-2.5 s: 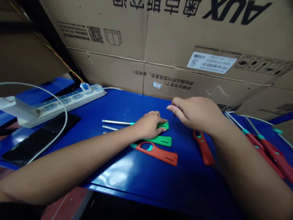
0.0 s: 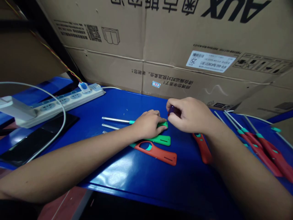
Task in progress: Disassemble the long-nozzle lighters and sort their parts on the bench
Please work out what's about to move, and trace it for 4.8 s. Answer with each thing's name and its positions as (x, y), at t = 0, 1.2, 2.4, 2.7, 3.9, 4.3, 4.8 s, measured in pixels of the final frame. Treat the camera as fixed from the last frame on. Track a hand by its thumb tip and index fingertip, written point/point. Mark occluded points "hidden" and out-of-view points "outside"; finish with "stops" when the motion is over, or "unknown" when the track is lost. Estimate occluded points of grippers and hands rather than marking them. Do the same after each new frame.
right hand: (171, 114)/(170, 114) (178, 112)/(172, 110) (179, 113)/(171, 109) (179, 113)/(171, 110) (176, 112)/(172, 109) (178, 113)/(169, 108) (179, 113)/(170, 109)

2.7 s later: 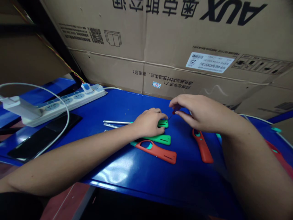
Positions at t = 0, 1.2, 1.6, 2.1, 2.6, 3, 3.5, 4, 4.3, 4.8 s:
right hand: (179, 113)/(171, 109) (177, 112)/(172, 109) (178, 112)/(169, 108) (179, 113)/(170, 109) (167, 109)/(172, 109) (172, 113)/(171, 110) (177, 114)/(169, 110) (178, 114)/(169, 110) (177, 114)/(169, 110) (173, 112)/(171, 111)

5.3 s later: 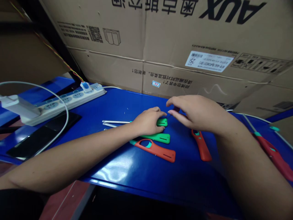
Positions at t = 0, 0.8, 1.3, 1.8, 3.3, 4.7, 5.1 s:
small screwdriver with dark red and blue handle: (176, 109) (177, 109) (176, 110) (176, 109) (197, 99) outside outside
left hand: (163, 128)/(166, 118) (162, 128)/(166, 118) (162, 127)/(165, 119) (162, 127)/(165, 120) (148, 108)/(148, 108) (140, 109)/(138, 104) unknown
right hand: (173, 112)/(168, 109) (174, 111)/(169, 107) (173, 112)/(169, 108) (174, 112)/(169, 108) (196, 102)/(187, 94) outside outside

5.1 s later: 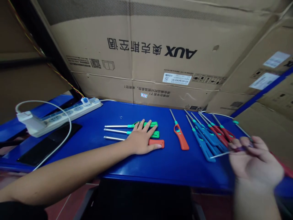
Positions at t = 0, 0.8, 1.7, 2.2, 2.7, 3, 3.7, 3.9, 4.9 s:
small screwdriver with dark red and blue handle: (236, 150) (207, 149) (182, 144) (179, 144) (179, 145) (178, 144) stops
orange long-nozzle lighter: (178, 129) (170, 128) (149, 147) stops
right hand: (245, 146)/(249, 139) (176, 144)/(177, 141) (188, 129)/(189, 146) (189, 127)/(187, 143) (184, 125)/(183, 139) (187, 124)/(185, 140) (173, 144)/(172, 141) (178, 146)/(170, 142) (176, 142)/(174, 141)

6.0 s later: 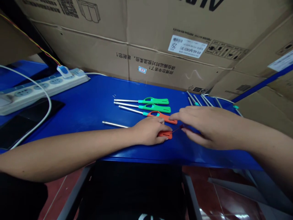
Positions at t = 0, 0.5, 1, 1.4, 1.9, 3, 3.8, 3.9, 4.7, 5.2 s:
small screwdriver with dark red and blue handle: (182, 126) (183, 126) (183, 126) (181, 126) hidden (200, 130) (170, 139) (169, 140) (177, 142) (169, 141)
left hand: (167, 139)/(171, 133) (167, 139)/(171, 133) (167, 139)/(171, 133) (167, 139)/(172, 132) (166, 140)/(170, 135) (166, 141)/(171, 133) (169, 141)/(168, 133) (164, 143)/(167, 134) (165, 144)/(168, 135) (166, 143)/(167, 138)
right hand: (181, 129)/(171, 122) (184, 125)/(177, 123) (181, 129)/(174, 121) (184, 126)/(179, 122) (185, 130)/(172, 128) (199, 131)/(198, 130) (170, 137)/(173, 133) (171, 136)/(173, 132) (174, 135)/(174, 133) (171, 139)/(173, 133)

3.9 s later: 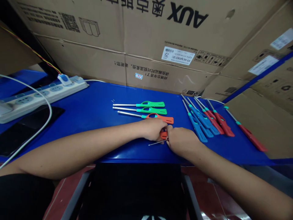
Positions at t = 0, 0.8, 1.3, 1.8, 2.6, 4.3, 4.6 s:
small screwdriver with dark red and blue handle: (167, 140) (174, 141) (167, 141) (167, 142) (171, 145) (167, 145) (167, 142)
left hand: (162, 143)/(164, 134) (163, 144)/(166, 136) (164, 144)/(164, 138) (165, 144)/(164, 139) (163, 146)/(164, 140) (166, 146)/(167, 139) (164, 147)/(162, 140)
right hand: (168, 136)/(170, 133) (171, 135)/(171, 133) (169, 139)/(170, 134) (170, 139)/(171, 135) (172, 144)/(169, 136) (173, 141)/(171, 137) (170, 142)/(169, 140)

